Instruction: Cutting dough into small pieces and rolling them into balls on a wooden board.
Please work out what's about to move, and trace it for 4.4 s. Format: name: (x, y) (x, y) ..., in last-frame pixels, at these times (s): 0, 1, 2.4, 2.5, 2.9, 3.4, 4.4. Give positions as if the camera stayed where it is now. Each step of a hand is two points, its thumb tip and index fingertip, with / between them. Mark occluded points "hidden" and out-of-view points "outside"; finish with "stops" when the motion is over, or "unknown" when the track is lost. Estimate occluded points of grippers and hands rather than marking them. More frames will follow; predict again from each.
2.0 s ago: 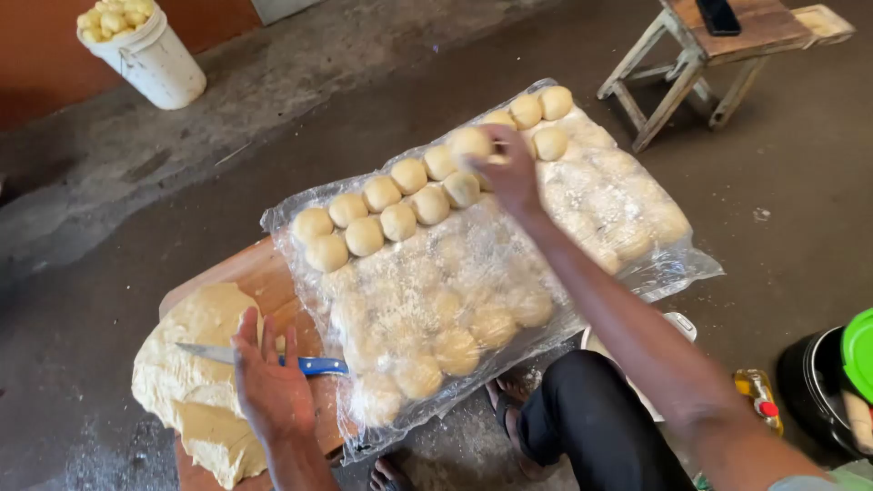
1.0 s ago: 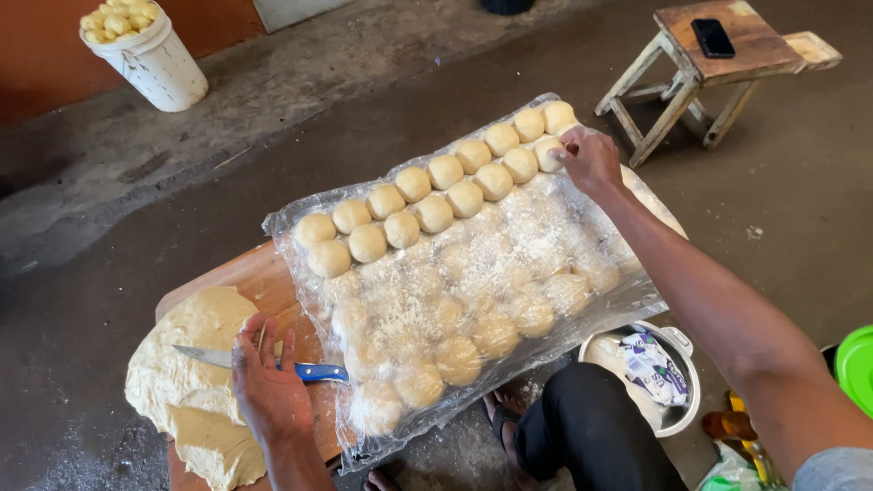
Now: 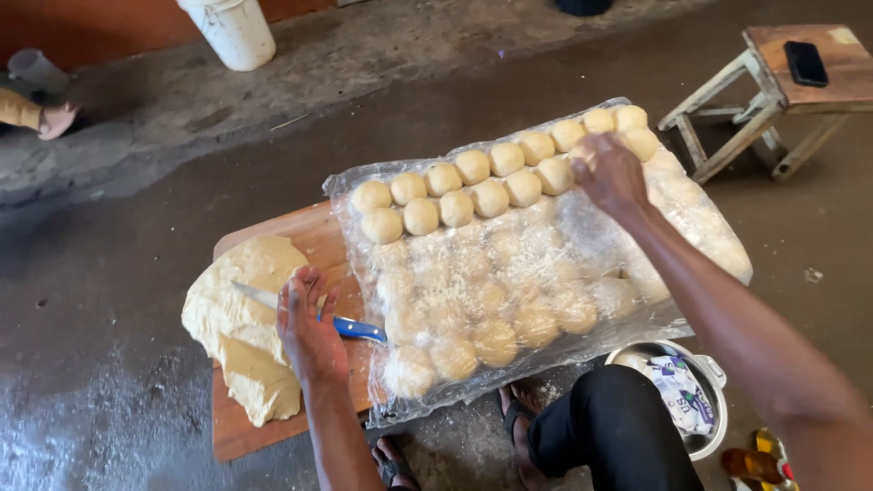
right hand: (576, 165)/(583, 146) (487, 219)/(480, 164) (545, 192)/(547, 155) (549, 190)/(544, 158) (540, 189)/(537, 148) (582, 176)/(578, 143) (614, 145)/(624, 121)

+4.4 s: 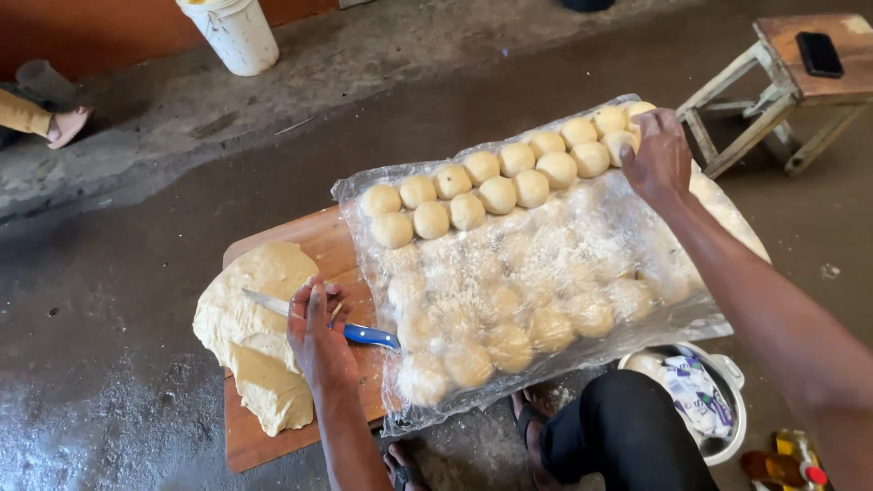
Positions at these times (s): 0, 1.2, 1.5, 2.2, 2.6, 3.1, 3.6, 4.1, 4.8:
blue-handled knife: (322, 321) (322, 321) (322, 321) (316, 314) (308, 309) (274, 396) (296, 384) (294, 395) (323, 342)
small piece of dough: hidden hidden hidden hidden hidden (279, 412) (275, 409) (266, 422) (300, 319)
left hand: (316, 289)/(318, 280) (315, 289)/(314, 282) (312, 287)/(309, 281) (272, 379)/(233, 380) (293, 377)/(251, 376) (271, 416)/(254, 418) (321, 412)/(238, 406) (280, 419)/(253, 415) (308, 316)/(284, 303)
right hand: (627, 148)/(637, 124) (425, 245)/(417, 207) (385, 250)/(385, 215) (351, 341)/(357, 324) (341, 341)/(351, 330) (318, 406)/(307, 385) (339, 410)/(345, 379) (334, 414)/(342, 394) (326, 339)/(309, 320)

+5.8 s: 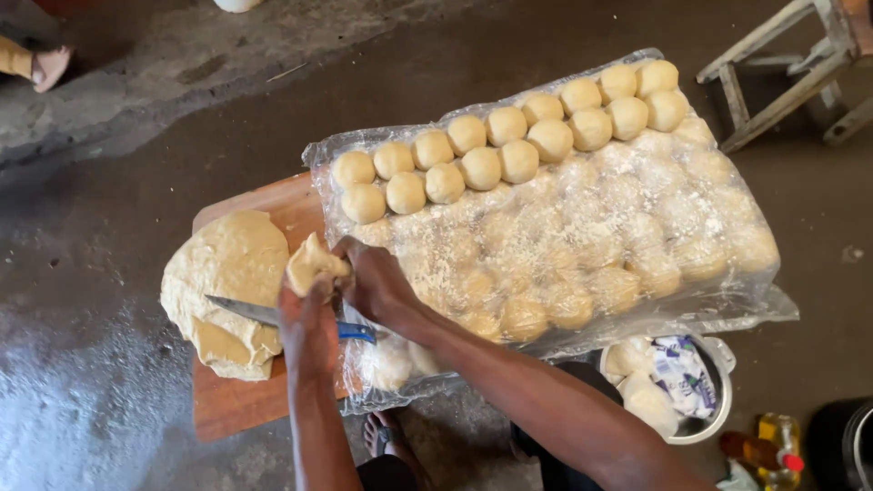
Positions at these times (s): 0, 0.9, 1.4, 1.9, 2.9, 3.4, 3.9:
small piece of dough: (316, 267) (317, 278) (340, 260) (317, 265) (297, 279) (298, 281) (324, 264)
left hand: (330, 276)/(310, 254) (318, 273)/(291, 255) (357, 261)/(330, 242) (321, 266)/(302, 250) (304, 275)/(282, 257) (309, 278)/(291, 263) (333, 266)/(308, 249)
right hand: (331, 289)/(329, 266) (327, 280)/(320, 253) (348, 261)/(353, 241) (328, 277)/(330, 248) (317, 279)/(322, 263) (320, 280)/(321, 275) (343, 266)/(332, 246)

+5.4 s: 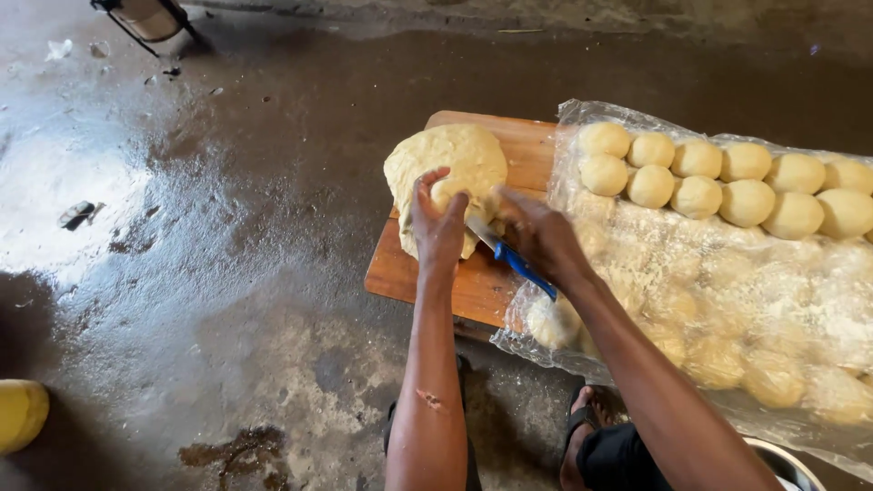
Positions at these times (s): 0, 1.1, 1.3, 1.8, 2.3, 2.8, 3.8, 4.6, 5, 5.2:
blue-handled knife: (495, 247) (495, 247) (495, 247) (495, 247) (495, 247) (495, 247) (495, 247) (493, 224) (496, 218) (473, 224)
small piece of dough: (464, 198) (533, 197) (560, 201) (568, 197) (531, 203) (579, 201) (604, 212) stops
left hand: (463, 195)/(445, 171) (535, 204)/(528, 178) (559, 204)/(545, 178) (552, 201)/(548, 170) (480, 185)/(506, 168) (565, 201)/(547, 183) (576, 227)/(571, 206) (416, 226)/(380, 209) (446, 244)/(409, 220) (424, 235)/(413, 231)
right hand: (508, 219)/(503, 195) (539, 209)/(558, 186) (549, 215)/(564, 191) (558, 205)/(574, 192) (527, 227)/(545, 187) (567, 216)/(600, 174) (595, 221)/(616, 198) (500, 259)/(506, 246) (500, 247)/(508, 243) (485, 251)/(491, 253)

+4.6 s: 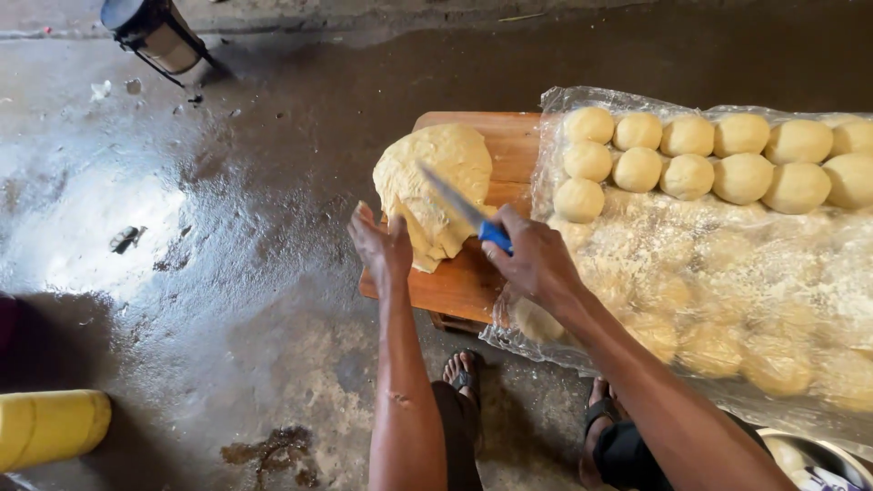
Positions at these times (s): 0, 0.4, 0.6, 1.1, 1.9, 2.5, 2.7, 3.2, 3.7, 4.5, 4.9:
blue-handled knife: (472, 215) (472, 209) (452, 216) (438, 273) (409, 254) (444, 280) (478, 219) (481, 226) stops
small piece of dough: hidden hidden (426, 245) (406, 258) (403, 270) (394, 262) (443, 221) (511, 218) (498, 198) (504, 197) (533, 192)
left hand: (406, 220)/(370, 205) (438, 236)/(400, 215) (416, 228)/(406, 225) (395, 277)/(381, 261) (413, 281)/(393, 265) (396, 257)/(373, 243) (453, 214)/(427, 191) (513, 226)/(512, 186) (508, 204)/(508, 172) (510, 200)/(506, 170) (529, 202)/(519, 157)
right hand: (483, 250)/(492, 236) (479, 238)/(491, 233) (467, 242)/(477, 243) (459, 314)/(475, 312) (431, 283)/(441, 266) (458, 311)/(476, 309) (493, 230)/(502, 213) (516, 239)/(528, 210) (511, 217)/(516, 199) (519, 216)/(525, 201) (530, 216)/(549, 184)

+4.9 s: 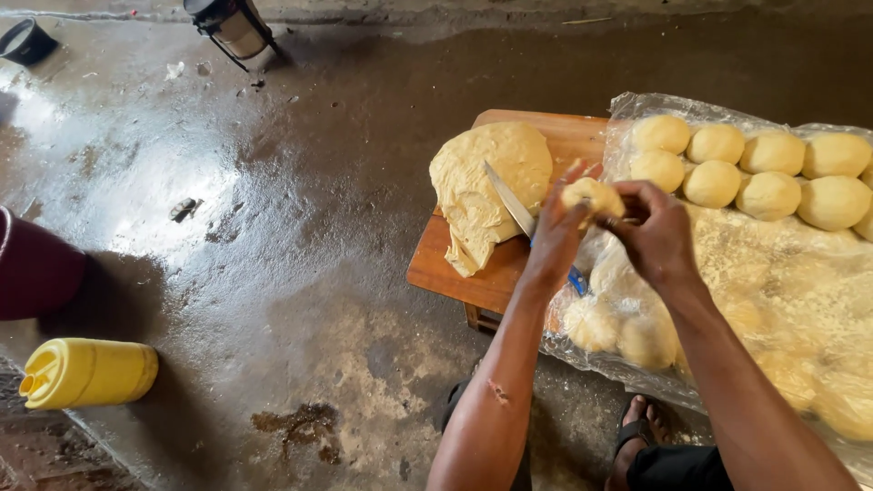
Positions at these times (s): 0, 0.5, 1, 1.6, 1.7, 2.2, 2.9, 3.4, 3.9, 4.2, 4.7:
small piece of dough: (593, 199) (591, 201) (592, 198) (593, 194) (608, 196) (573, 196) (579, 201) (574, 204) (578, 205) (598, 205) (597, 208)
left hand: (591, 208)/(583, 162) (590, 206)/(592, 183) (605, 209)/(604, 168) (590, 201)/(592, 164) (603, 207)/(611, 168) (581, 206)/(576, 179) (582, 206)/(579, 176) (587, 211)/(578, 186) (586, 211)/(588, 175) (607, 220)/(609, 187) (609, 214)/(608, 182)
right hand: (587, 223)/(611, 192) (604, 222)/(606, 183) (593, 217)/(610, 200) (595, 208)/(612, 187) (606, 211)/(623, 188) (590, 214)/(595, 192) (591, 213)/(613, 187) (592, 218)/(602, 207) (601, 217)/(602, 206) (608, 220)/(619, 201) (611, 224)/(620, 207)

